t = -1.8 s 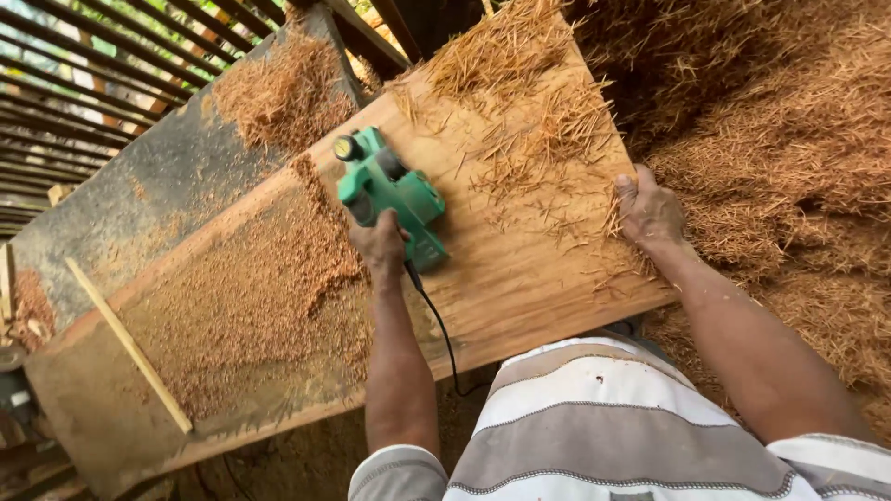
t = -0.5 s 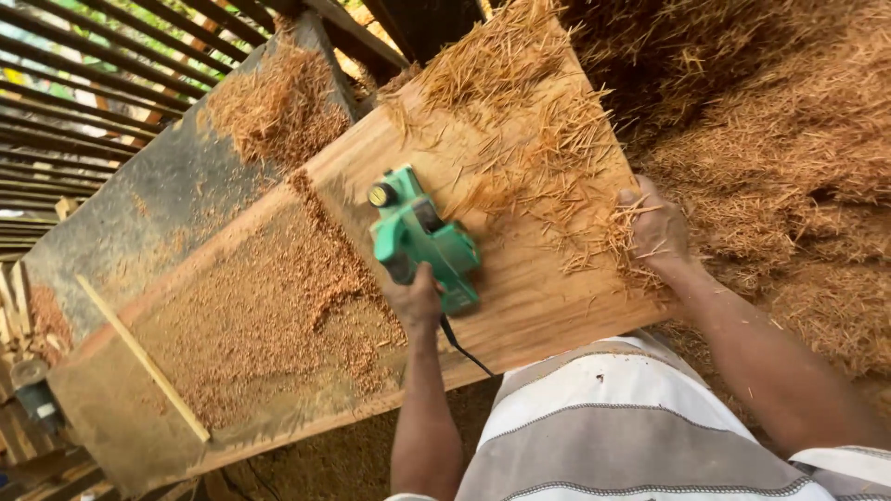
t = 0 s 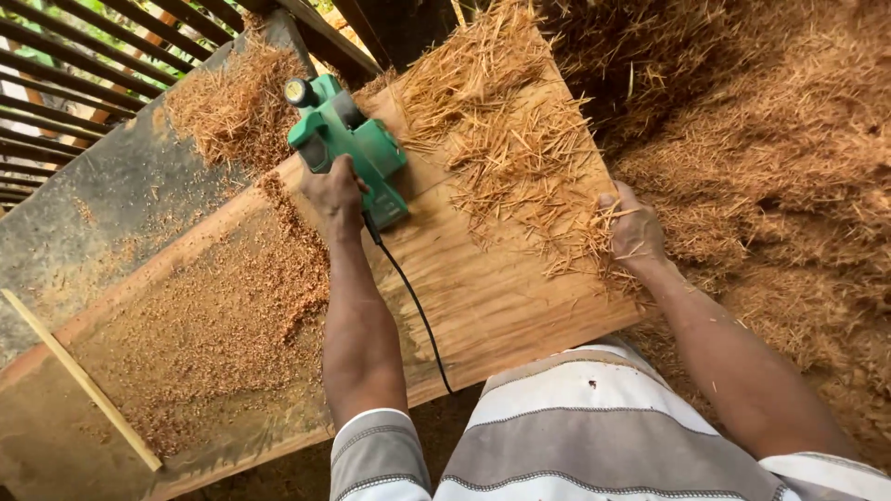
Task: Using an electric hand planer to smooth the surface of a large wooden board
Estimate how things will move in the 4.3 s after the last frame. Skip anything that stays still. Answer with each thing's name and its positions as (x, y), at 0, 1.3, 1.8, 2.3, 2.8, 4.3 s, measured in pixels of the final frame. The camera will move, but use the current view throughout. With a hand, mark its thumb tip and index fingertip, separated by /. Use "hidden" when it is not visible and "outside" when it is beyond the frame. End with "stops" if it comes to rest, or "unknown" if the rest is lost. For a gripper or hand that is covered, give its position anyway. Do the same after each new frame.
green electric hand planer: (347, 150) (447, 287) (358, 139) (342, 111) (450, 261) (380, 101)
left hand: (347, 167)/(345, 165) (463, 304)/(456, 299) (362, 146)/(360, 144) (352, 120)/(352, 117) (464, 278)/(419, 258) (378, 106)/(381, 115)
right hand: (605, 196)/(605, 187) (589, 197)/(592, 190) (524, 309)/(494, 301) outside (600, 165)/(607, 171) (601, 169)/(602, 164)

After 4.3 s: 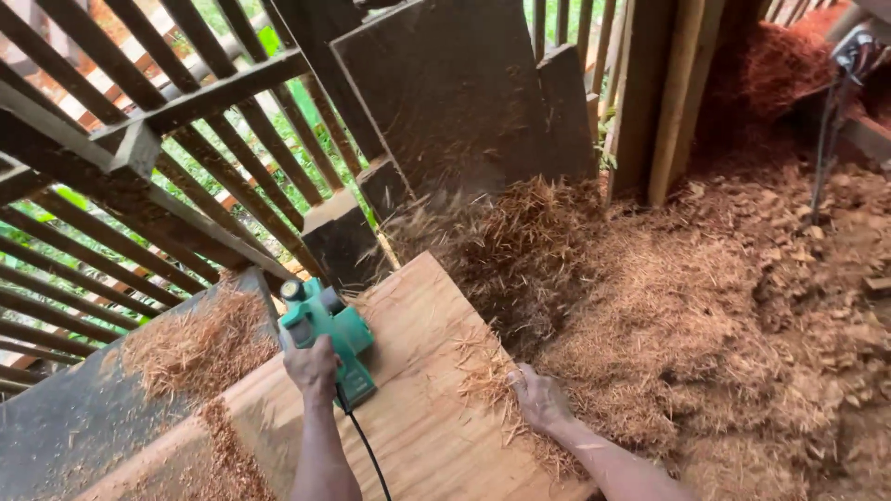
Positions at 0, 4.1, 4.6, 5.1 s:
green electric hand planer: (327, 335) hidden hidden outside
right hand: (515, 372)/(517, 368) (521, 404)/(532, 407) (525, 401)/(534, 396) (528, 397)/(535, 393)

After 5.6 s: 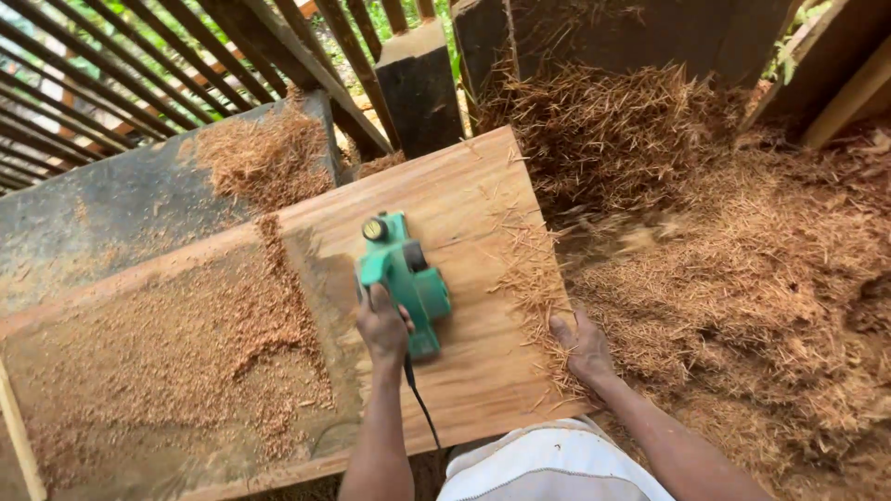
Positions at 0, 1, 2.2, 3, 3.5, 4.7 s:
green electric hand planer: (402, 281) (402, 337) (352, 243) (378, 313) (444, 477) (351, 202)
left hand: (374, 287)/(397, 303) (379, 345)/(405, 361) (321, 239)/(345, 245) (351, 314)/(384, 332) outside (317, 182)/(348, 200)
right hand: (550, 317)/(558, 323) (549, 315)/(560, 323) (553, 315)/(560, 315) (553, 313)/(560, 312) (549, 310)/(559, 311) (474, 368)/(471, 333)

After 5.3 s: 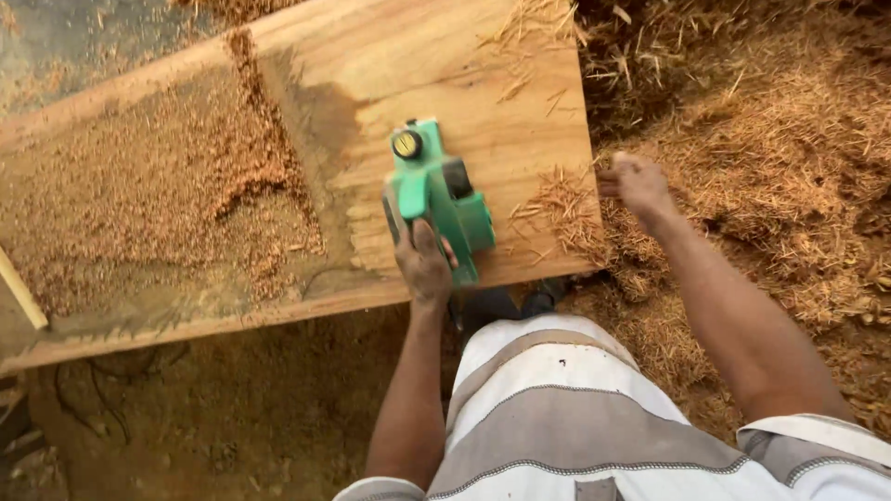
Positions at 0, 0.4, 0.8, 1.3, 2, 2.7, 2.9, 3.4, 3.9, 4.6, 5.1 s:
green electric hand planer: (436, 199) (468, 296) (431, 179) outside (438, 164) (449, 213) (432, 152) outside outside (502, 287) (461, 156)
left hand: (417, 219)/(441, 242) (461, 339)/(485, 343) (414, 201)/(437, 224) outside/(381, 20) (432, 175)/(452, 198) (463, 249)/(474, 260) (447, 181)/(460, 205) outside/(411, 30) outside/(417, 10) (510, 317)/(523, 326) (467, 171)/(484, 191)
right hand: (611, 156)/(608, 166) (588, 165)/(585, 194) (583, 174)/(575, 197) (588, 170)/(583, 171) (456, 114)/(433, 91) (445, 181)/(422, 169) (425, 104)/(413, 101) outside outside (549, 107)/(565, 63) (568, 144)/(572, 129)

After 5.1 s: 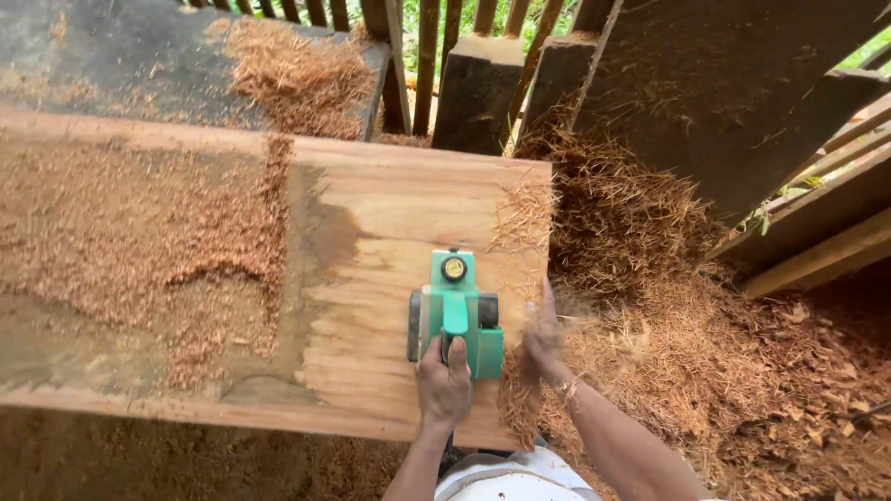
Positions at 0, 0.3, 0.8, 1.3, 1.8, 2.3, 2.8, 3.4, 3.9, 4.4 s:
green electric hand planer: (454, 321) (457, 245) (469, 151) (429, 356) (407, 456) (412, 353) (424, 251) (433, 169) (435, 379) (440, 433)
left hand: (458, 339)/(462, 356) (457, 248)/(459, 276) (466, 134)/(474, 170) (416, 368)/(423, 391) (395, 486)/(408, 500) (390, 372)/(401, 393) (396, 256)/(413, 290) (407, 148)/(424, 185) (412, 400)/(423, 431) (423, 471)/(431, 488)
right hand: (525, 324)/(531, 312) (529, 304)/(543, 276) (533, 303)/(546, 276) (528, 298)/(544, 271) (531, 301)/(548, 271) (526, 308)/(542, 273) (523, 314)/(541, 280) (524, 317)/(542, 289) (565, 345)/(578, 327) (541, 340)/(542, 327)

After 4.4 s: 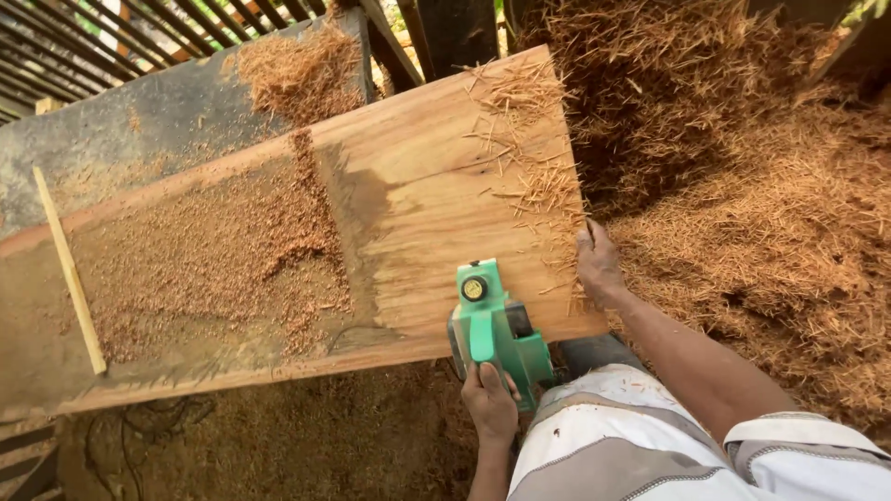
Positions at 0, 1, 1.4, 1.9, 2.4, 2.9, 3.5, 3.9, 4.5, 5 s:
green electric hand planer: (498, 335) (452, 160) (433, 78) (454, 171) (509, 351) (502, 288) (464, 149) (440, 77) (458, 121) (517, 316)
left hand: (488, 367)/(505, 384) (424, 158)/(452, 184) (403, 61)/(429, 89) (429, 168)/(452, 190) (500, 390)/(522, 400) (488, 312)/(511, 323) (443, 149)/(464, 170) (422, 64)/(440, 96) (438, 109)/(461, 130) (503, 346)/(526, 359)
right hand: (583, 230)/(586, 220) (582, 232)/(582, 222) (581, 227)/(584, 219) (576, 225)/(578, 217) (586, 223)/(585, 213) (583, 233)/(579, 221) (579, 224)/(586, 208) (524, 218)/(500, 205) (568, 209)/(583, 187) (590, 230)/(583, 224)

